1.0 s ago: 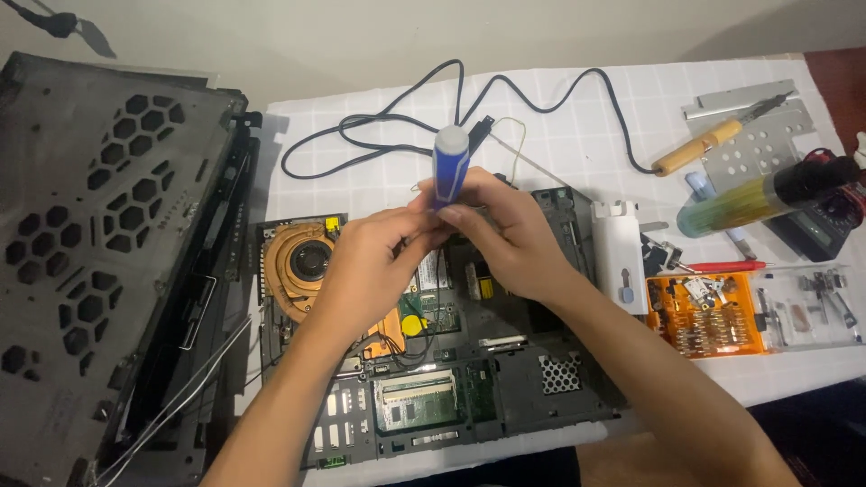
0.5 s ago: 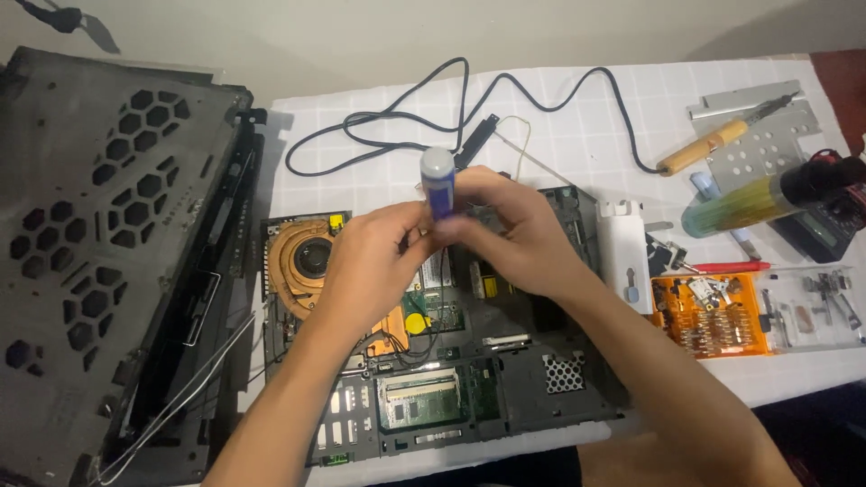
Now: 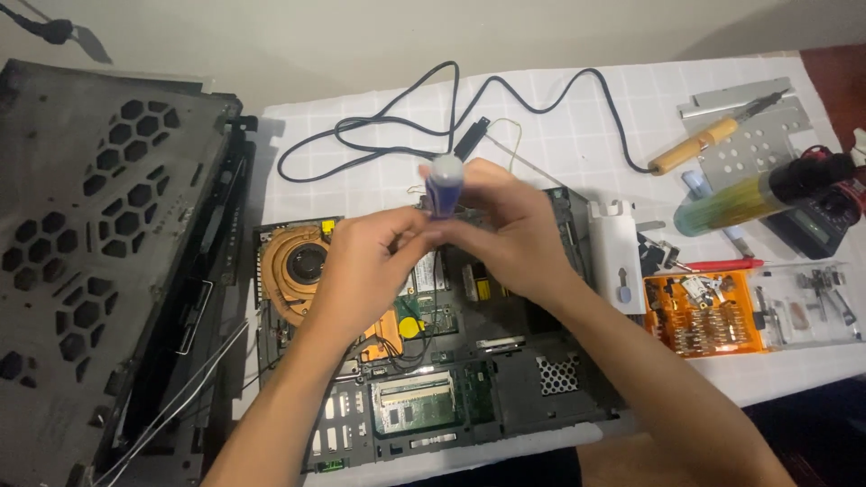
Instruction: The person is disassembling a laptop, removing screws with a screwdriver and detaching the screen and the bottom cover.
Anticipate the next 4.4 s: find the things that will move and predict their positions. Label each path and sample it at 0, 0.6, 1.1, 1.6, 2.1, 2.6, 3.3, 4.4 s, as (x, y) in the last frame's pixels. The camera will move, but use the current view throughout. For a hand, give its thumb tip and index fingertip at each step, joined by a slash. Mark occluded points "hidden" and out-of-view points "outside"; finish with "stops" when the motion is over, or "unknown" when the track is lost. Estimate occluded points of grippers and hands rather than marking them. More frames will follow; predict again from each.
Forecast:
blue and grey screwdriver: (445, 193) (437, 179) (445, 192) (455, 184) (407, 184) (386, 160) (378, 153) (367, 157)
left hand: (427, 240)/(434, 240) (438, 226)/(448, 219) (446, 231)/(435, 224) (445, 230)/(440, 223) (438, 228)/(433, 222) (428, 220)/(418, 216) (424, 212)/(416, 212) (421, 216)/(415, 209)
right hand: (430, 226)/(422, 186) (441, 212)/(427, 169) (426, 236)/(430, 190) (432, 222)/(431, 176) (449, 205)/(438, 219) (449, 248)/(442, 242) (451, 240)/(438, 237) (700, 298)/(680, 286)

